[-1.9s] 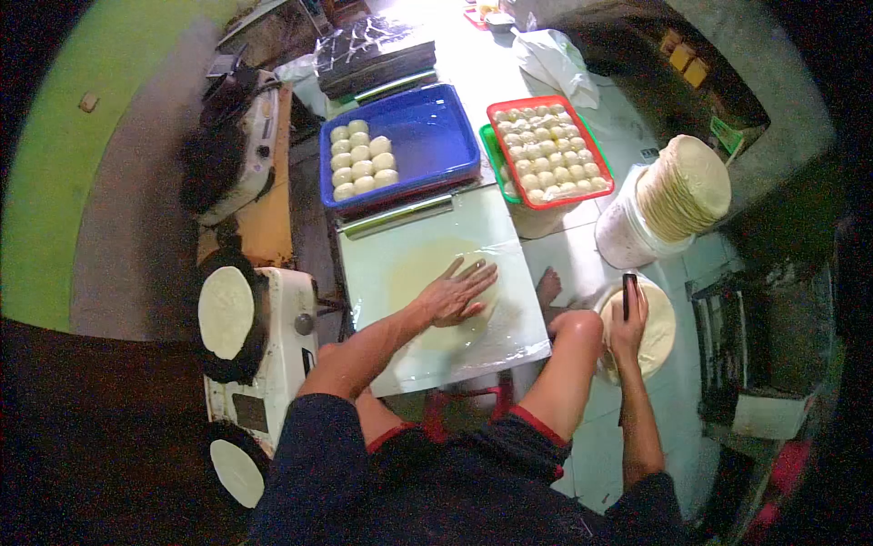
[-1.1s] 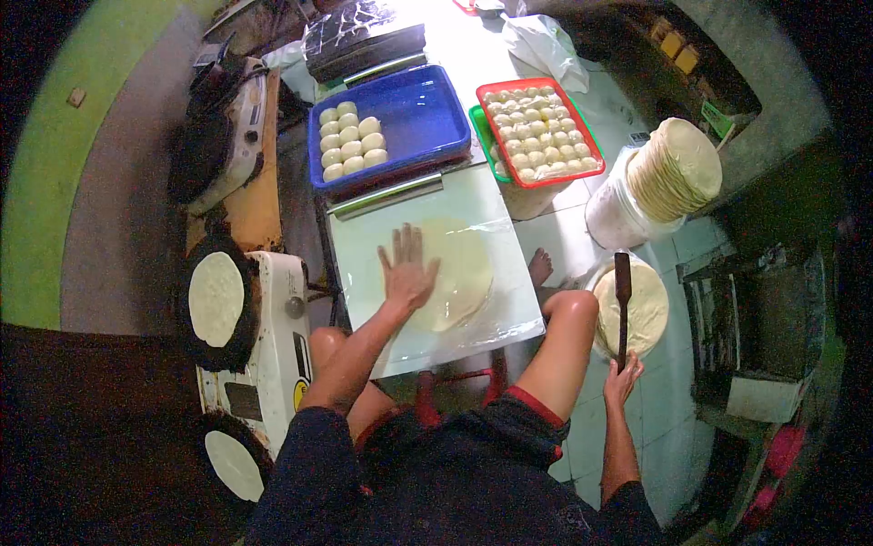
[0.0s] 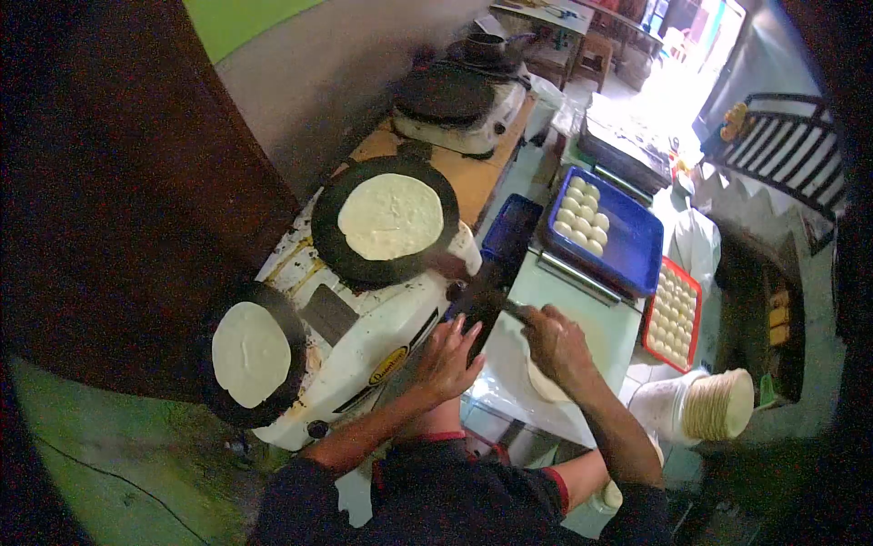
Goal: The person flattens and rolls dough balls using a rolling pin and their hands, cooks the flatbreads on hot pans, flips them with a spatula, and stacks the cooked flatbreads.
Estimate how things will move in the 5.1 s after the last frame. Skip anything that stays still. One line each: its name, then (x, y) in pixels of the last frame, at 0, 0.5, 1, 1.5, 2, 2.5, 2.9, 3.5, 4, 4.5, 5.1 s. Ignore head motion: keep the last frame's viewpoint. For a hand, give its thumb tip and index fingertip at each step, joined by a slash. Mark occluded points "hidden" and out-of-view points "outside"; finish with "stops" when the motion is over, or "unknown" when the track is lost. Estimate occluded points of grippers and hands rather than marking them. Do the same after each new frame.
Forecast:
dark long-handled spatula: (480, 289) (381, 213) (491, 264) (435, 256) (609, 347) (652, 510) (622, 510) (641, 478) (653, 470) stops
clear plastic sheet: (552, 358) (552, 358) (552, 358) (552, 358) (552, 358) (552, 358) (552, 358) (552, 358) (566, 359) (623, 251) (604, 242)
round pale flatbread: (390, 216) (379, 205) (386, 220) (390, 214) (576, 292) (652, 477) (636, 473) stops
left hand: (483, 359)/(476, 326) (454, 346)/(455, 328) (394, 225)/(369, 193) (385, 212)/(369, 221) (548, 335)/(547, 331) (636, 462)/(625, 467) (618, 471)/(611, 460) (608, 443)/(620, 427) (540, 407)/(552, 396) (653, 224)/(659, 213) (556, 327)/(558, 318)
right hand: (529, 333)/(521, 312) (436, 242)/(431, 224) (552, 313)/(548, 294) (464, 288)/(460, 269) (602, 375)/(614, 348) (635, 530)/(645, 519) (612, 519)/(621, 514) (609, 508)/(614, 511) (644, 448)/(649, 441) (600, 328)/(598, 326) (576, 326)/(575, 317)

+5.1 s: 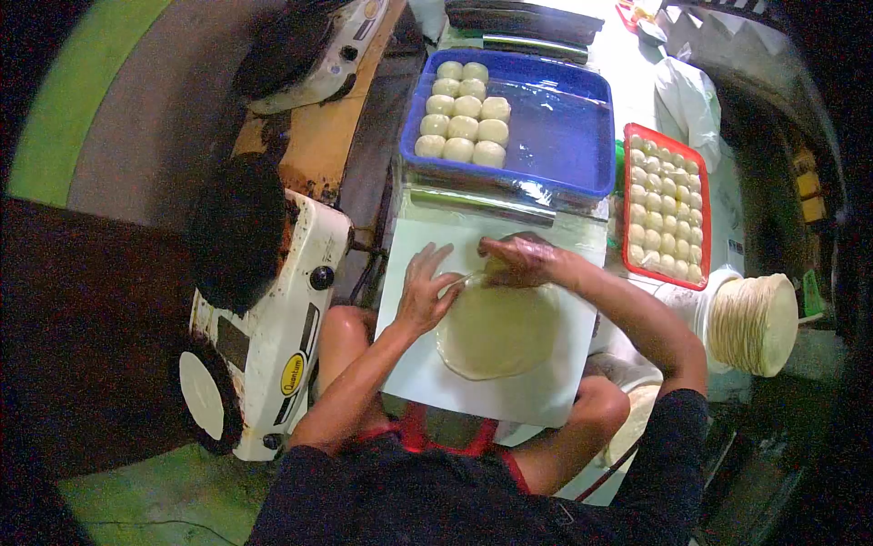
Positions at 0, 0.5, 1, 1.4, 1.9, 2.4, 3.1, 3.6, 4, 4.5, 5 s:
clear plastic sheet: (505, 157) (505, 157) (505, 157) (505, 157) (505, 157) (505, 157) (505, 157) (499, 145) (463, 240) (470, 277) (488, 288)
thin round dough sheet: (496, 325) (495, 341) (323, 374) (169, 224) (223, 238) (206, 248) (245, 226) (235, 231) stops
pale dough piece: (475, 72) (475, 72) (475, 72) (475, 72) (475, 72) (475, 72) (475, 72) (475, 72) (475, 72) (475, 73) (494, 114)
left hand: (456, 286)/(457, 273) (465, 307)/(472, 319) (255, 352)/(275, 356) (172, 255)/(179, 250) (228, 241)/(222, 224) (214, 263)/(217, 251) (241, 219)/(229, 213) (398, 160)/(381, 161) (368, 259)/(344, 253) (426, 271)/(422, 231) (438, 237)/(440, 234)
right hand: (491, 274)/(491, 260) (523, 337)/(498, 295) (325, 345)/(300, 300) (190, 218)/(187, 205) (223, 300)/(235, 279) (209, 285)/(221, 268) (564, 382)/(560, 373) (515, 391)/(513, 376) (564, 255)/(560, 244) (461, 72)/(484, 75) (484, 127)/(492, 102)

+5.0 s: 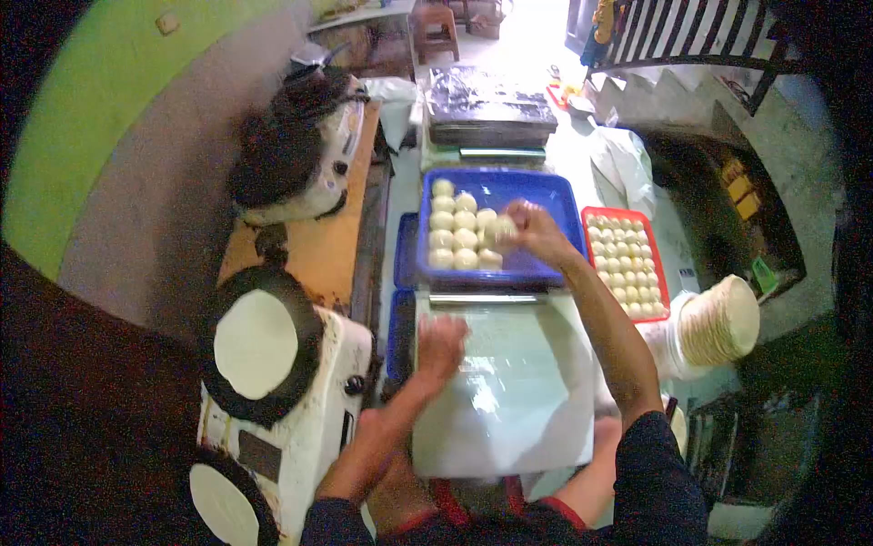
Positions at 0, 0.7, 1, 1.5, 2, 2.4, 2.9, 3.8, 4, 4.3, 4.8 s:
steel rolling pin: (484, 299) (484, 299) (484, 299) (484, 298) (492, 367) (500, 374) (507, 392) (502, 394) (513, 394) (512, 383) (493, 308)
clear plastic sheet: (502, 369) (550, 336) (534, 399) (500, 399) (503, 403) (503, 403) (505, 401) (504, 401) (506, 402) (509, 400) (497, 398)
pale dough piece: (501, 229) (493, 398) (498, 402) stops
left hand: (462, 334)/(462, 332) (473, 352)/(479, 347) (459, 421)/(463, 418) (485, 465)/(488, 457) (485, 473)/(489, 469) (482, 473)/(487, 469) (481, 472)/(486, 466) (480, 475)/(486, 467) (481, 476)/(489, 468) (486, 475)/(493, 467) (509, 400)/(515, 369)
right hand: (497, 241)/(499, 220) (462, 404)/(480, 359) (498, 421)/(499, 393) (484, 322)/(474, 287) (485, 388)/(479, 364) (488, 384)/(491, 360) (493, 404)/(494, 376) (479, 418)/(469, 399) (494, 425)/(490, 412) (510, 405)/(496, 380) (558, 352)/(579, 319)

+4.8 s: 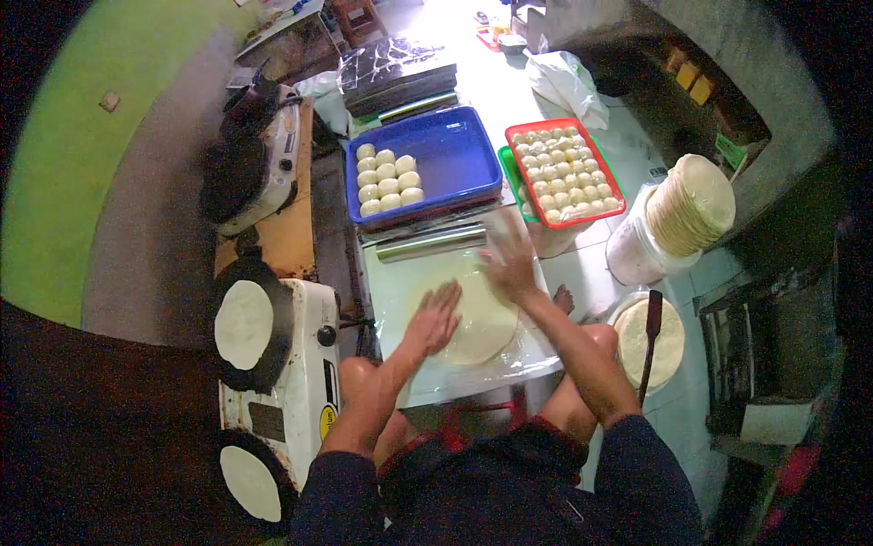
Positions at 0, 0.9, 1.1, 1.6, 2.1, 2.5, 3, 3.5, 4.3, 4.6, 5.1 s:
dark long-handled spatula: (649, 344) (433, 328) (276, 479) (266, 488) (263, 501) (292, 465) (276, 476) (305, 433) (662, 393) (656, 383) (644, 348)
round pale flatbread: (251, 482) (251, 482) (251, 482) (247, 486) (239, 494) (252, 472) (243, 484) (248, 436) (651, 340) stops
left hand: (459, 316)/(457, 287) (389, 409)/(366, 385) (373, 424)/(370, 406) (354, 484)/(347, 473) (318, 512)/(319, 504) (253, 470)/(231, 480) (217, 490)/(234, 504) (192, 460)/(195, 452) (618, 337)/(618, 346) (636, 371)/(627, 349) (620, 392)/(630, 370)
right hand: (480, 256)/(485, 219) (503, 388)/(492, 373) (333, 475)/(311, 470) (275, 483)/(263, 487) (285, 488)/(274, 488) (323, 465)/(306, 461) (305, 477)/(286, 475) (333, 448)/(298, 438) (667, 416)/(668, 399) (662, 404)/(670, 397) (640, 401)/(649, 396)

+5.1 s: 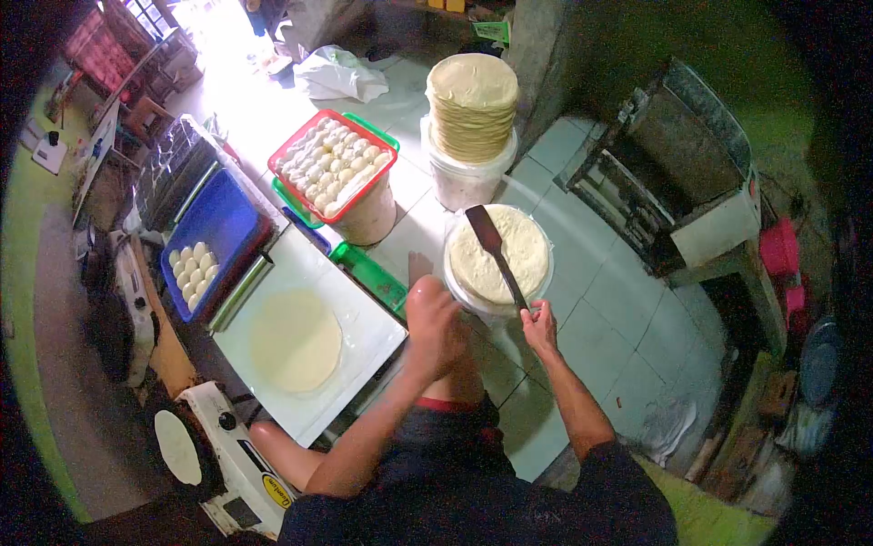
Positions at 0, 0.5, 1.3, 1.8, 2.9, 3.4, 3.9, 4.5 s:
dark long-handled spatula: (501, 262) (481, 247) stops
clear plastic sheet: (303, 344) (307, 342) (214, 266) (214, 266) (214, 266) (214, 266) (214, 266) (219, 274)
pale dough piece: (295, 340) (295, 340) (297, 336) (294, 345) outside outside stops
left hand: (458, 332)/(456, 305) (299, 375)/(291, 363) (257, 329)/(247, 317) (246, 330)/(249, 330) outside outside outside (195, 337)/(201, 346)
right hand: (525, 314)/(534, 303) (455, 301)/(450, 295) (267, 306)/(260, 302) (277, 308)/(276, 304) outside outside (234, 500)/(234, 494) (264, 297)/(267, 295)

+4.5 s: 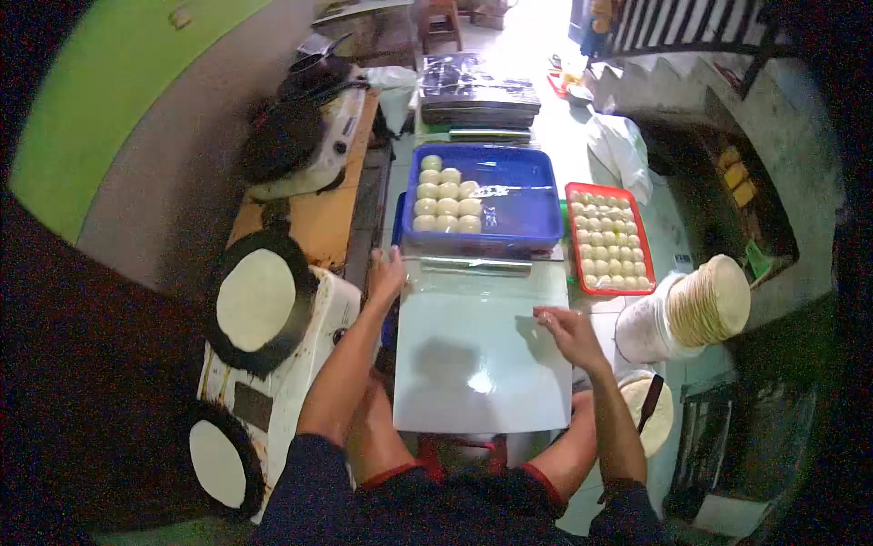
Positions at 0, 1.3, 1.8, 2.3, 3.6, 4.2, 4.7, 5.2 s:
steel rolling pin: (473, 266) (473, 266) (473, 266) (473, 266) (473, 266) (473, 367) (473, 332) (475, 329)
clear plastic sheet: (477, 229) (486, 329) (483, 328) (483, 261) (490, 374) (480, 360) stops
pale dough piece: (469, 190) (469, 190) (490, 220) (490, 316) (478, 355) stops
left hand: (398, 247)/(384, 254) (435, 293)/(433, 292) (434, 298)/(431, 299) (440, 257)/(437, 256) (422, 402)/(426, 396) (458, 426)/(464, 422) stops
right hand: (544, 316)/(537, 313) (508, 234)/(509, 230) (484, 229)/(496, 217) (487, 328)/(481, 308) (581, 313)/(582, 300) (463, 377)/(456, 352) (462, 347)/(456, 322) (458, 333)/(460, 307)

